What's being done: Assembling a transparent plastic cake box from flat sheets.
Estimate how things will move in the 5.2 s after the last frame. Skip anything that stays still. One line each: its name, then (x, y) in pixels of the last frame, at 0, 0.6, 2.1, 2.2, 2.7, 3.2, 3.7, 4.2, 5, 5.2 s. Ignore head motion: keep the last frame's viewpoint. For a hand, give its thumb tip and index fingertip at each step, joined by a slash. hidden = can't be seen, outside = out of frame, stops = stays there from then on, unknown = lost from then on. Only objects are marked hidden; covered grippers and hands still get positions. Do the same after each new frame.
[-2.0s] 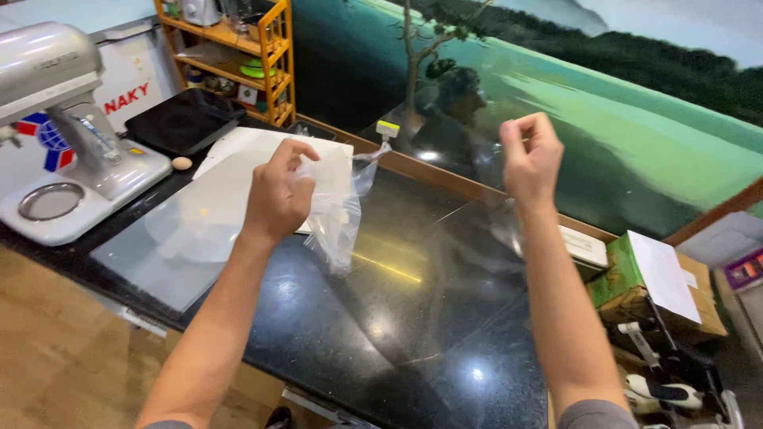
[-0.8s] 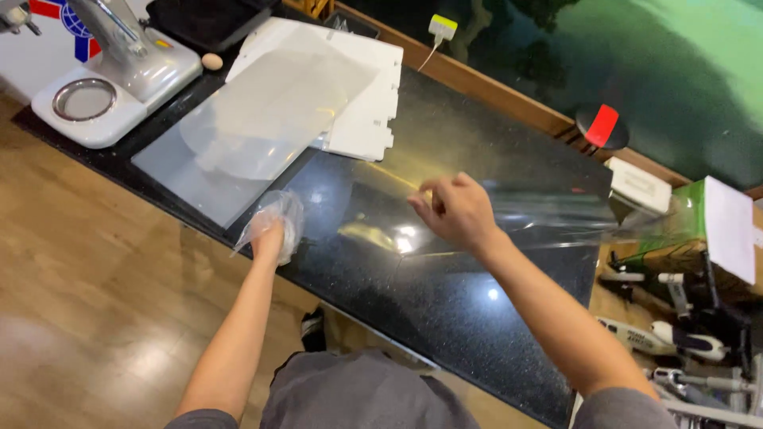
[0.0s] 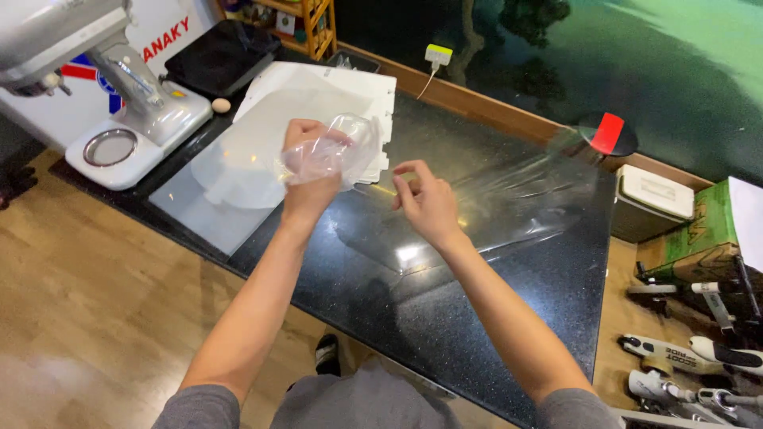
clear plastic box sheet: (477, 214) (514, 216) (446, 214) (448, 217) (430, 204) (460, 194) (444, 199) (510, 231) (491, 225) (488, 219)
thin translucent protective film: (334, 150) (450, 152) (612, 151) (622, 101) outside hidden hidden hidden hidden hidden
left hand: (330, 156)/(347, 146) (477, 161)/(456, 135) (420, 168)/(411, 167) (421, 166)/(416, 168) (423, 149)/(417, 153) (412, 150)/(402, 153) (431, 193)/(418, 201) (512, 245)/(518, 237) (532, 265)/(533, 255) (532, 270)/(534, 258)
right hand: (397, 181)/(401, 172) (470, 171)/(450, 152) (636, 162)/(666, 150) (587, 73)/(637, 64) (477, 58)/(491, 53) (458, 180)/(522, 167) (495, 178)/(515, 146) (563, 346)/(613, 332) (544, 267)/(547, 255) (538, 266)/(536, 250)

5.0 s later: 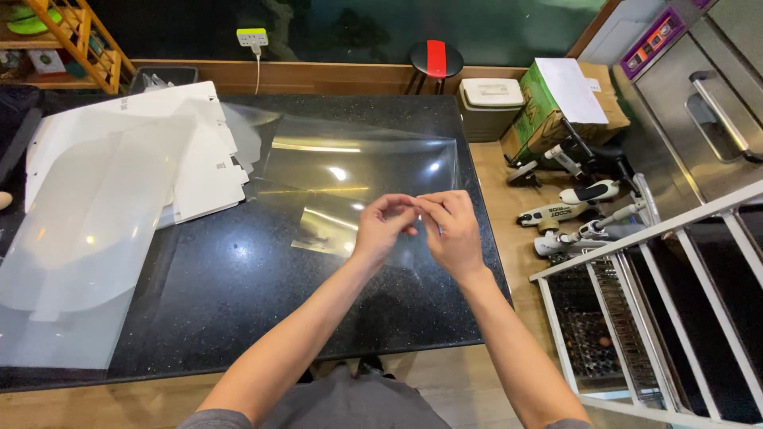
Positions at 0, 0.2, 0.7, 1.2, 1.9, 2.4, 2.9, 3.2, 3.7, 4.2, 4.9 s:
clear plastic box sheet: (364, 191) (358, 186) (354, 181) (358, 178) (352, 179) (350, 172) (347, 164) (343, 167) (346, 164) (342, 165) (361, 190)
left hand: (414, 209)/(412, 199) (416, 213)/(414, 201) (417, 214)/(417, 204) (417, 212)/(422, 196) (409, 204)/(420, 199) (403, 203)/(414, 189) (397, 212)/(402, 223) (393, 214)/(397, 222) (393, 211)/(399, 221) (393, 210)/(402, 220) (411, 236)/(407, 248)
right hand: (420, 210)/(417, 199) (415, 212)/(407, 199) (410, 210)/(403, 199) (423, 205)/(413, 191) (413, 210)/(411, 203) (407, 213)/(399, 196) (405, 217)/(398, 202) (394, 221)/(397, 208) (403, 218)/(407, 196) (390, 215)/(394, 218) (292, 211)/(288, 216)

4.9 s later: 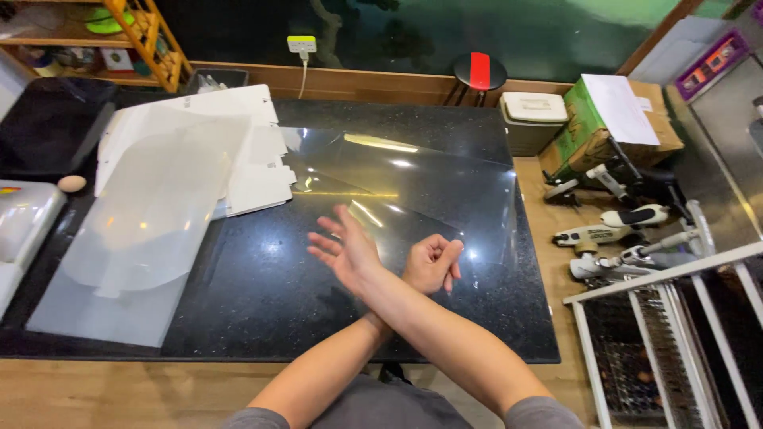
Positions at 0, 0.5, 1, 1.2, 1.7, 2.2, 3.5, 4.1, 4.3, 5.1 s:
clear plastic box sheet: (411, 197) (424, 193) (427, 191) (424, 192) (439, 205) (442, 216) (439, 211) (440, 208) (438, 211) (441, 215)
left hand: (459, 246)/(453, 258) (292, 171)/(258, 145) (295, 162)/(293, 145) (258, 173)/(273, 140) (329, 189)/(332, 182) (377, 215)/(379, 202) (381, 232)/(387, 215) (387, 236)/(396, 206) (386, 228)/(395, 216) (393, 229)/(391, 217)
right hand: (344, 212)/(338, 217) (390, 208)/(387, 197) (393, 214)/(392, 205) (402, 212)/(396, 205) (400, 208)/(398, 195) (386, 208)/(380, 203) (391, 221)/(383, 217) (396, 229)/(391, 210) (397, 232)/(390, 231) (397, 232)/(389, 231)

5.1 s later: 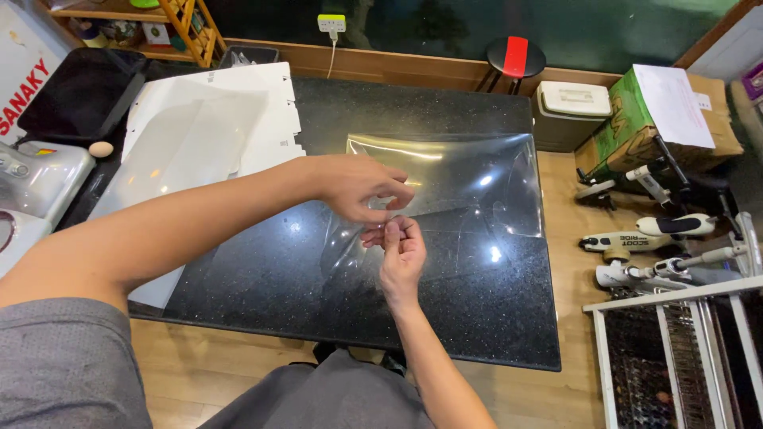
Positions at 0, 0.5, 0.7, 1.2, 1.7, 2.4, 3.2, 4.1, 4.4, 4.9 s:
clear plastic box sheet: (439, 209) (442, 210) (439, 196) (371, 115) (395, 196) (456, 198) (436, 201) (439, 191) stops
left hand: (384, 220)/(385, 208) (388, 193)/(374, 169) (290, 159)/(289, 183) (192, 230)/(263, 210) (300, 190)/(333, 196) (463, 215)/(476, 209) (463, 236)/(471, 228) (469, 227)/(475, 224) (473, 231)/(482, 227) (469, 235)/(482, 228)
right hand: (392, 223)/(385, 222) (399, 213)/(397, 202) (405, 185)/(398, 180) (475, 114)/(476, 83) (461, 249)/(475, 241) (489, 304)/(521, 323) (562, 244)/(569, 233) (476, 235)/(476, 223) (475, 234)/(475, 223) (470, 244)/(470, 227)

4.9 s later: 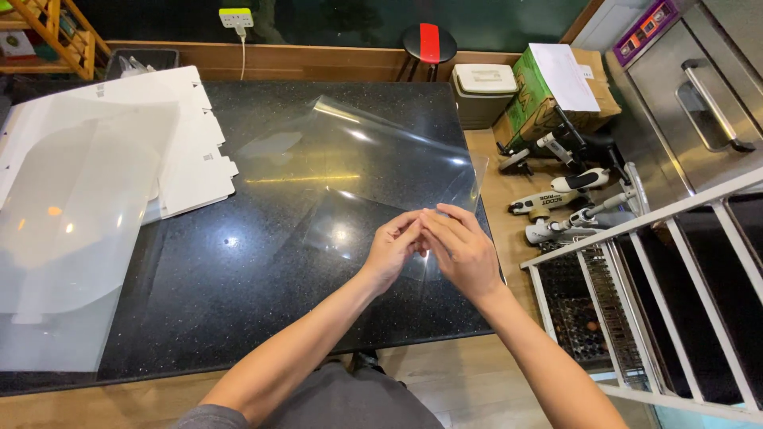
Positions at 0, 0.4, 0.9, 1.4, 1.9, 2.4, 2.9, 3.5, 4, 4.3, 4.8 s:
clear plastic box sheet: (387, 185) (379, 183) (367, 182) (369, 176) (376, 176) (369, 174) (375, 171) (394, 198) (400, 201) (406, 206) (405, 207)
left hand: (421, 225)/(431, 215) (413, 223)/(424, 211) (400, 229)/(411, 230) (397, 226)/(405, 225) (393, 225)/(400, 226) (393, 223)/(397, 225) (403, 230)/(409, 226) (266, 180)/(233, 160) (335, 205)/(335, 192) (343, 219)/(351, 200) (341, 215)/(352, 203)
right hand: (426, 234)/(423, 218) (419, 232)/(415, 212) (406, 232)/(407, 216) (401, 229)/(410, 212) (397, 226)/(406, 211) (396, 223)/(402, 209) (336, 208)/(327, 214) (341, 198)/(336, 197) (346, 200)/(343, 195) stops

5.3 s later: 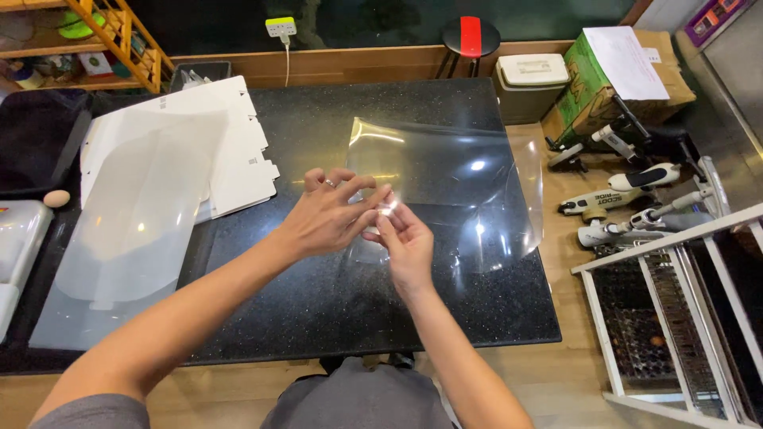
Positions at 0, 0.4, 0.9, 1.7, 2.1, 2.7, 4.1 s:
clear plastic box sheet: (444, 203) (451, 205) (450, 210) (443, 204) (430, 203) (370, 207) (362, 213)
left hand: (375, 215)/(386, 185) (383, 217)/(389, 206) (386, 218)/(388, 207) (381, 216)/(376, 164) (348, 188)/(333, 223) (303, 280)/(291, 254) (288, 192)/(265, 189)
right hand: (377, 219)/(379, 192) (390, 216)/(384, 213) (391, 220)/(386, 220) (397, 249)/(387, 245) (520, 177)/(516, 195) (444, 277)/(446, 250) (441, 187)/(459, 189)

